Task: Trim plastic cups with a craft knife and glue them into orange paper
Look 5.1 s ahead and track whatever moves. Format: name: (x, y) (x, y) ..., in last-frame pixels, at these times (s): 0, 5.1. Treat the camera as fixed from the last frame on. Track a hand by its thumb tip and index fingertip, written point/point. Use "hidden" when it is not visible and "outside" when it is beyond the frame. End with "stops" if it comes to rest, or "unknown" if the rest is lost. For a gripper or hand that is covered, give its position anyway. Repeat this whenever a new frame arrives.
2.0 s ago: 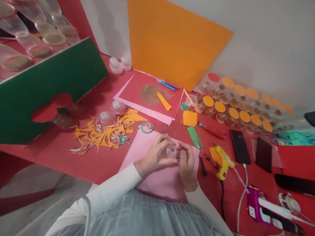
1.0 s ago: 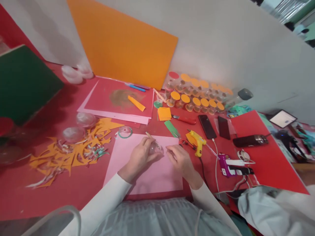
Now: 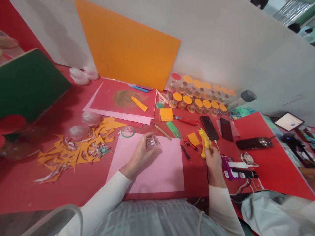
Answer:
clear plastic hourglass-shaped cup piece: (153, 143) (148, 134)
left hand: (157, 149)/(153, 136) (152, 136)/(148, 132)

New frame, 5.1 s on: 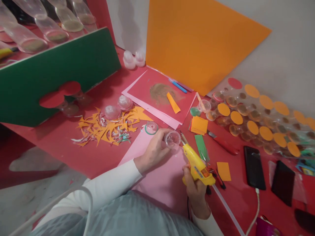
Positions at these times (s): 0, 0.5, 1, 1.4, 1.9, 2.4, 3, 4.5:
clear plastic hourglass-shaped cup piece: (173, 140) (175, 143) (173, 140) (175, 145) (175, 144) (176, 144) (177, 146) (177, 143)
left hand: (176, 144)/(173, 137) (177, 146)/(175, 139) (174, 145)/(173, 137) (176, 146)/(176, 139) (176, 146)/(176, 139) (176, 147)/(177, 140) (174, 148)/(178, 142) (175, 148)/(177, 135)

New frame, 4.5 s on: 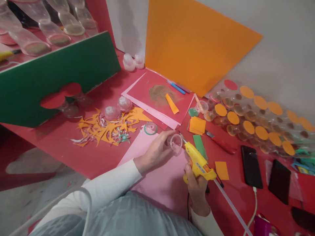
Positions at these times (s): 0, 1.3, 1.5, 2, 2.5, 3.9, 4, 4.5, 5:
left hand: (174, 147)/(175, 135) (176, 144)/(174, 133) (177, 144)/(175, 133) (176, 146)/(176, 133) (174, 142)/(175, 132) (172, 140)/(173, 132) (172, 139)/(173, 132) (171, 138)/(173, 132) (169, 137)/(171, 131)

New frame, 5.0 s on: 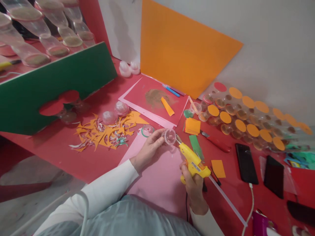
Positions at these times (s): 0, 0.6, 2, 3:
right hand: (181, 164)/(180, 168) (182, 165)/(182, 170) (182, 164)/(182, 173) (181, 163)/(181, 161)

